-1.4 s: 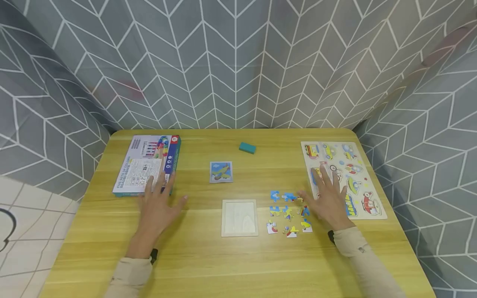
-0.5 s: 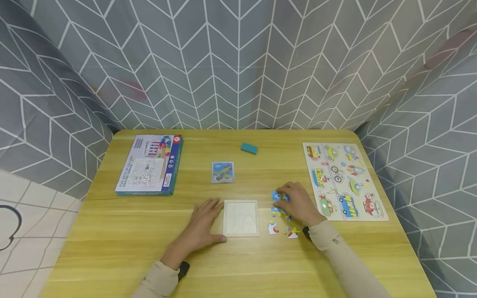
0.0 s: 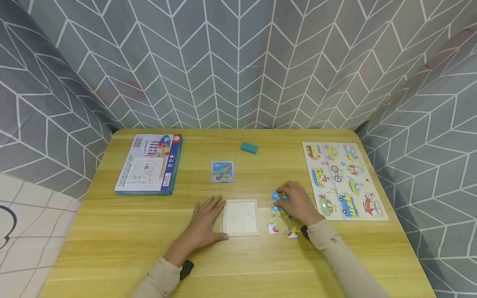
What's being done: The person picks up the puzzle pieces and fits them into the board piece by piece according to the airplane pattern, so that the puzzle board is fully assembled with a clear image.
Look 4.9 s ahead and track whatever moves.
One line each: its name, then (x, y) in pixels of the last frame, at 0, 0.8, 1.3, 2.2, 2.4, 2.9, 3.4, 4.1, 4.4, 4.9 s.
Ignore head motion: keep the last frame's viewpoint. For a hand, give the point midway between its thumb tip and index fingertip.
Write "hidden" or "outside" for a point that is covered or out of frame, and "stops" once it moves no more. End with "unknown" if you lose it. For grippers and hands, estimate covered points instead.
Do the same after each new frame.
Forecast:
blue sky corner puzzle piece: (276, 196) (276, 196) (276, 197) (249, 205) (242, 207) (230, 212) (230, 210) stops
right hand: (273, 199) (274, 199) (274, 199) (250, 203) (242, 205) (228, 207) stops

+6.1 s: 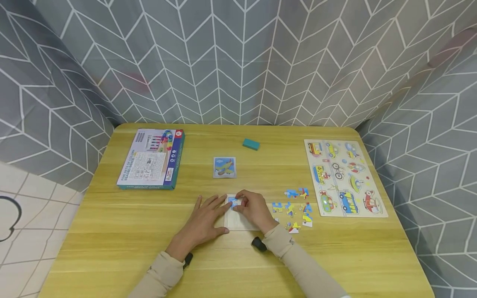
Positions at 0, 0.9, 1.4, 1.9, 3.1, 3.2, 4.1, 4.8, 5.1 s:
blue sky edge puzzle piece: (291, 194) (291, 193) (291, 193) (292, 194) (290, 196) (291, 196) (266, 193) (240, 200) (240, 200)
right hand: (232, 204) (278, 197) (289, 194) (290, 194) (289, 197) (290, 197) (267, 192) (242, 198) (241, 199)

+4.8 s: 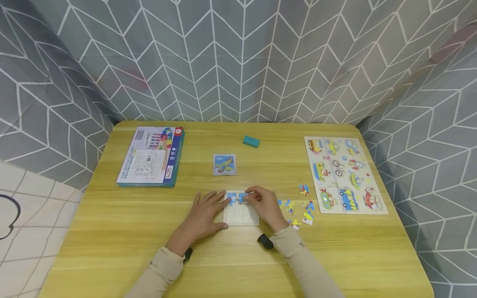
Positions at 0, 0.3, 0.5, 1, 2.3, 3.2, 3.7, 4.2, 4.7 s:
right hand: (243, 196) (241, 197) (241, 196) (239, 195) (241, 196) (241, 196) (248, 193) (282, 188) (300, 187)

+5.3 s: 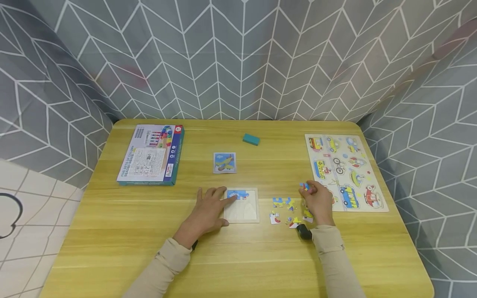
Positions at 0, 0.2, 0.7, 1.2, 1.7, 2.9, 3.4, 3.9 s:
blue puzzle piece with red and yellow tail: (305, 186) (305, 187) (304, 187) (297, 191) (273, 193) (250, 194) stops
right hand: (303, 186) (302, 187) (302, 186) (295, 187) (275, 191) (249, 191) stops

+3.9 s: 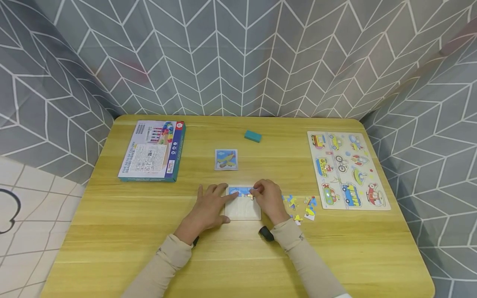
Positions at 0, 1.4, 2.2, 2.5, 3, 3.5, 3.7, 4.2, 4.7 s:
blue and yellow edge puzzle piece: hidden hidden (280, 199) (280, 199) (267, 201) (240, 203) (237, 203) (233, 202) (234, 202)
right hand: (250, 190) (262, 189) (279, 201) (279, 201) (267, 199) (241, 201) (238, 201) stops

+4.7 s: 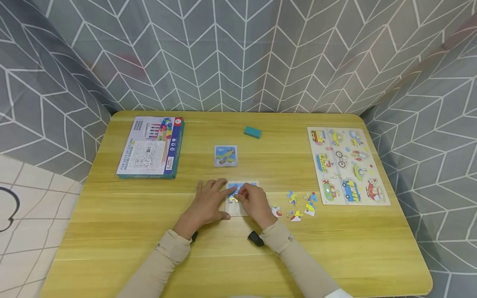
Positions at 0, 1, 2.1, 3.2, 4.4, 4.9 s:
yellow airplane body puzzle piece: (292, 198) (292, 198) hidden (290, 197) (277, 198) (252, 198)
right hand: (234, 197) (235, 196) (290, 190) (290, 199) (277, 194) (252, 194)

